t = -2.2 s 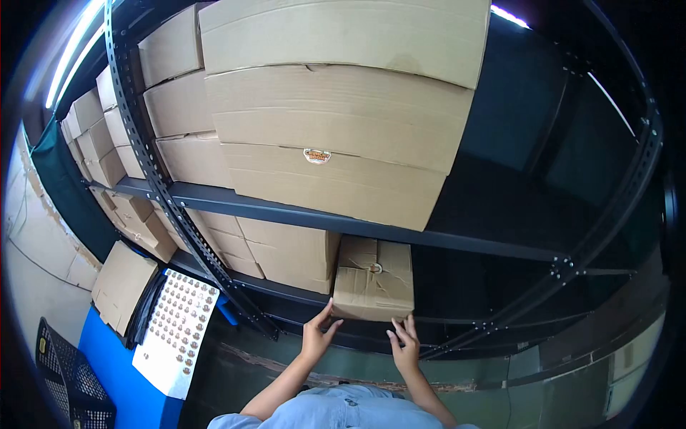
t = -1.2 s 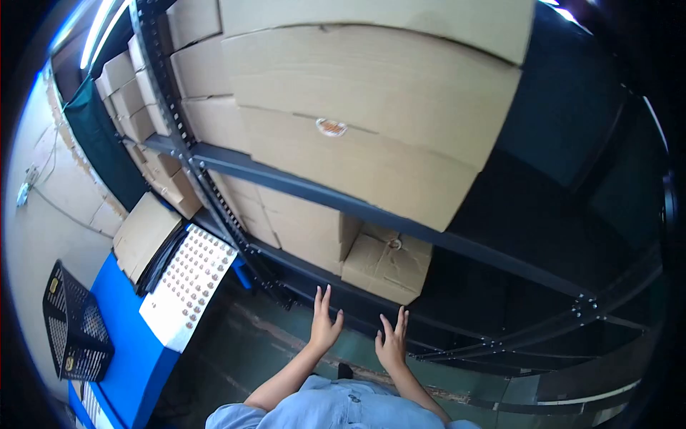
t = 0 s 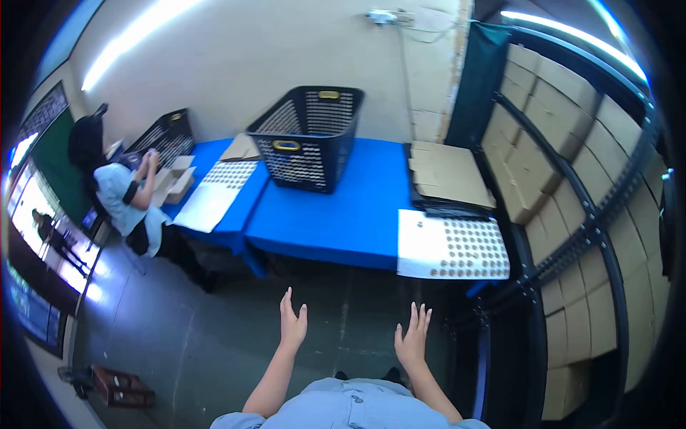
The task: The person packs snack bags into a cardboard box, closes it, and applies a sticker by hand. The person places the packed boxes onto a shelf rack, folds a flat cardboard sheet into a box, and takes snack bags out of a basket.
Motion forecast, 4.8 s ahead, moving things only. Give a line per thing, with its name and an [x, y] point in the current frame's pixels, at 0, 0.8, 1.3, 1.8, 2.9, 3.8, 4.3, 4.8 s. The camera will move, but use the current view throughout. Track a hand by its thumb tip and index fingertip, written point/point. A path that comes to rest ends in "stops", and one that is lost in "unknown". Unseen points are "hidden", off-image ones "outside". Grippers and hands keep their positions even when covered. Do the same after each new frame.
foldable cardboard box sheet: [449, 175] [449, 175] [449, 175] [447, 174] [438, 159] [405, 189] [409, 184] [404, 151]
black plastic basket with yellow handles: [308, 137] [308, 137] [308, 137] [308, 136] [303, 123] [307, 114] stops
left hand: [304, 308]/[289, 289] [285, 241]/[270, 229] [323, 183]/[315, 171] [316, 130]/[314, 132] [317, 128]/[319, 121] [341, 149]/[358, 160] [345, 150]/[360, 157] [339, 171]/[349, 158]
right hand: [401, 328]/[416, 305] [367, 225]/[373, 204] [411, 208]/[420, 192] [426, 198]/[429, 189] [450, 137]/[452, 135] [491, 147]/[479, 149] [499, 162]/[488, 161] [492, 162]/[485, 158]

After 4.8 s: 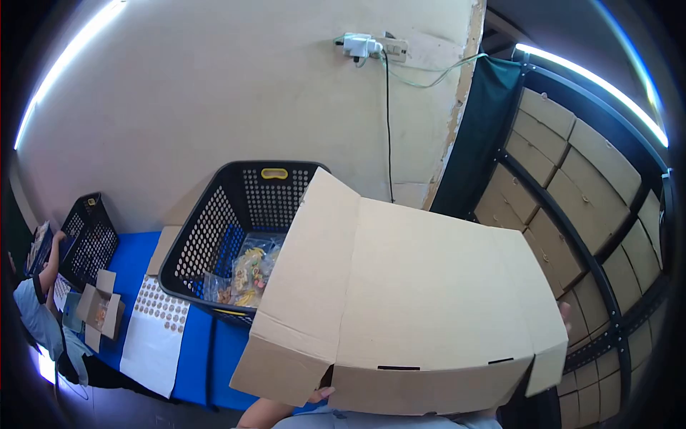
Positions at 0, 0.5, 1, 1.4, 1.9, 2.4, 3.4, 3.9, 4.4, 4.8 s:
foldable cardboard box sheet: [418, 295] [413, 310] [392, 332] [388, 336] [391, 342] [382, 311] [376, 329] [420, 319] [406, 318] [384, 332]
left hand: [341, 381]/[347, 347] [354, 368]/[354, 351] [331, 360]/[334, 343] [291, 361]/[293, 356] [310, 379]/[309, 374] [309, 380]/[309, 380] [313, 367]/[324, 364] [361, 387]/[368, 372] [369, 370]/[372, 343] [320, 366]/[305, 350]
right hand: [574, 382]/[566, 371] [536, 352]/[534, 338] [484, 368]/[487, 350] [449, 383]/[454, 363] [454, 367]/[453, 350] [481, 267]/[472, 264] [414, 403]/[413, 396] [447, 362]/[441, 345] [478, 348]/[457, 336] [449, 361]/[457, 353]

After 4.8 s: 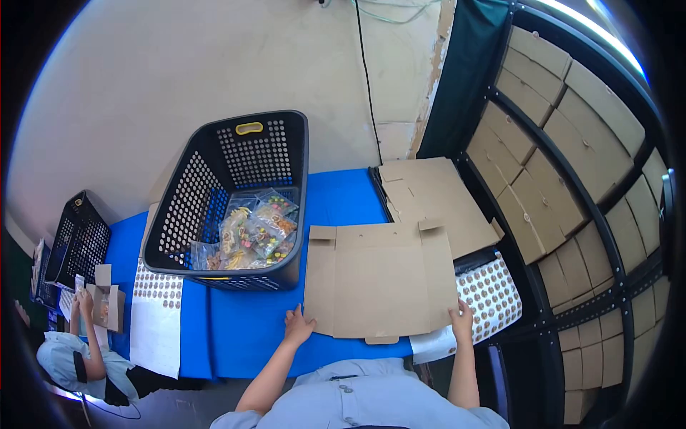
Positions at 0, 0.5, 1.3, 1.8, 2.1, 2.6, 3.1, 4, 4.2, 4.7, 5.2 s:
foldable cardboard box sheet: [378, 281] [373, 283] [382, 285] [388, 250] [380, 250] [379, 252] [378, 243] [378, 248] [377, 250] [372, 252] [365, 254]
left hand: [316, 322]/[300, 307] [312, 321]/[299, 311] [310, 331]/[308, 322] [309, 337]/[306, 325] [309, 338]/[306, 329] [307, 340]/[304, 331] [326, 324]/[326, 326] [328, 343]/[334, 336] [326, 344]/[333, 338] [311, 348]/[321, 342] [325, 347]/[326, 332]
right hand: [449, 310]/[457, 301] [437, 319]/[449, 308] [472, 294]/[465, 295] [468, 202]/[457, 190] [382, 326]/[376, 304] [377, 358]/[377, 340] [383, 352]/[386, 352] [425, 325]/[426, 319] [457, 322]/[459, 319] [448, 329]/[443, 329] [439, 321]/[421, 332]

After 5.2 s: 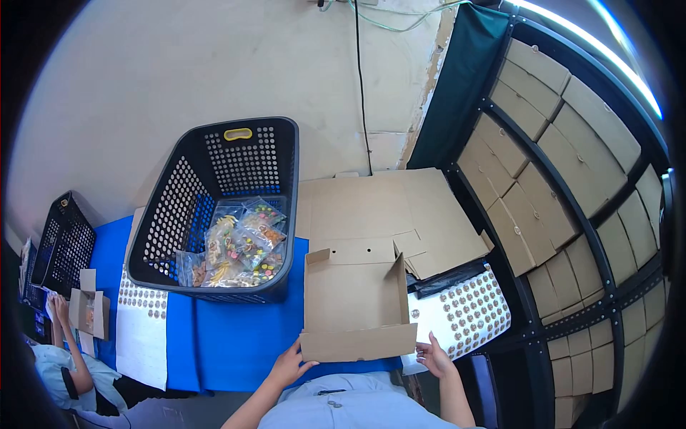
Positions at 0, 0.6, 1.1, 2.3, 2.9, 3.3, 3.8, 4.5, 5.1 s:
foldable cardboard box sheet: [355, 268] [353, 268] [353, 274] [353, 275] [350, 275] [355, 275] [355, 273] [342, 267] [303, 306]
black plastic basket with yellow handles: [219, 210] [219, 210] [219, 210] [219, 210] [219, 210] [217, 217] [208, 231] [209, 227] [202, 250]
left hand: [314, 362]/[315, 347] [328, 359]/[329, 340] [332, 369]/[333, 366] [302, 336]/[297, 323] [289, 327]/[272, 318] [222, 309]/[217, 298] [219, 325]/[214, 318] [207, 314]/[200, 303] [226, 364]/[228, 356]
right hand: [429, 335]/[411, 345] [378, 361]/[379, 340] [377, 367]/[371, 356] [401, 254]/[402, 257] [388, 258]/[396, 252] [394, 265]/[397, 261] [393, 265]/[397, 261] [386, 255]/[389, 251] [274, 210]/[264, 194]

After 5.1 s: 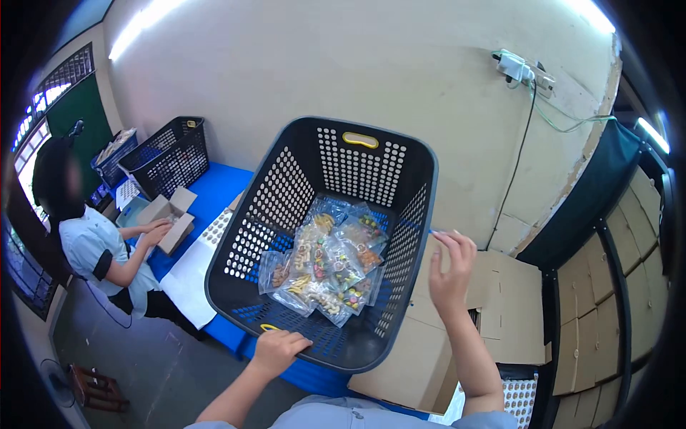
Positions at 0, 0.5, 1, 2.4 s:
black plastic basket with yellow handles: [326, 243] [318, 258] [324, 258] [335, 232]
clear bag of pale snacks: hidden hidden [323, 249] [445, 285]
left hand: [299, 350]/[308, 344] [297, 388]/[307, 381] [292, 394]/[306, 385] [323, 309]/[314, 298]
right hand: [437, 251]/[438, 236] [279, 299]/[269, 283] [320, 284]/[310, 267] [476, 279]/[470, 271]

